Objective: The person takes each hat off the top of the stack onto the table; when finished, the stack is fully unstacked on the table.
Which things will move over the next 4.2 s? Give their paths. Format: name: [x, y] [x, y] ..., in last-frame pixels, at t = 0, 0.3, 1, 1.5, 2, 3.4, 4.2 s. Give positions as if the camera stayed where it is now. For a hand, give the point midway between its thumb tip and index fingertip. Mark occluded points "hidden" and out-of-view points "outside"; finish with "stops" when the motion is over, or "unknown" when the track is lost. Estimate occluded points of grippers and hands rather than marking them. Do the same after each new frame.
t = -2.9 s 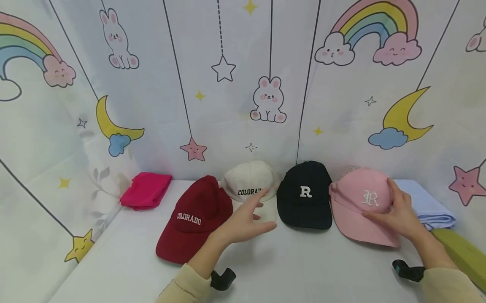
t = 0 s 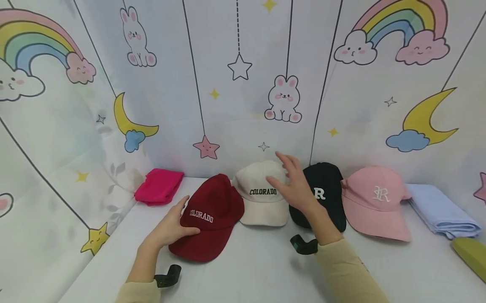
dark red COLORADO cap: [207, 217] [207, 218] [204, 218] [201, 217] [200, 212] [200, 196] [207, 194]
left hand: [194, 213] [193, 213] [192, 213] [191, 212] [187, 210] [186, 196] [194, 192]
right hand: [274, 166] [243, 178] [225, 197] [219, 195] [217, 190] [218, 172] [250, 172]

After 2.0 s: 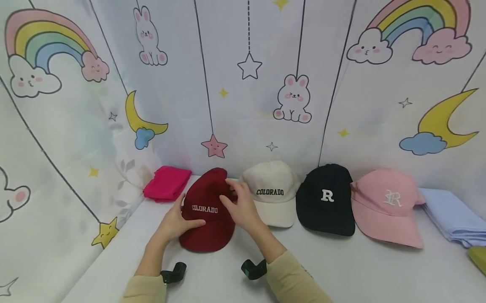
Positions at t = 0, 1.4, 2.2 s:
dark red COLORADO cap: [207, 210] [209, 194] [215, 192]
left hand: [194, 208] [194, 194] [201, 190]
right hand: [224, 189] [226, 171] [258, 172]

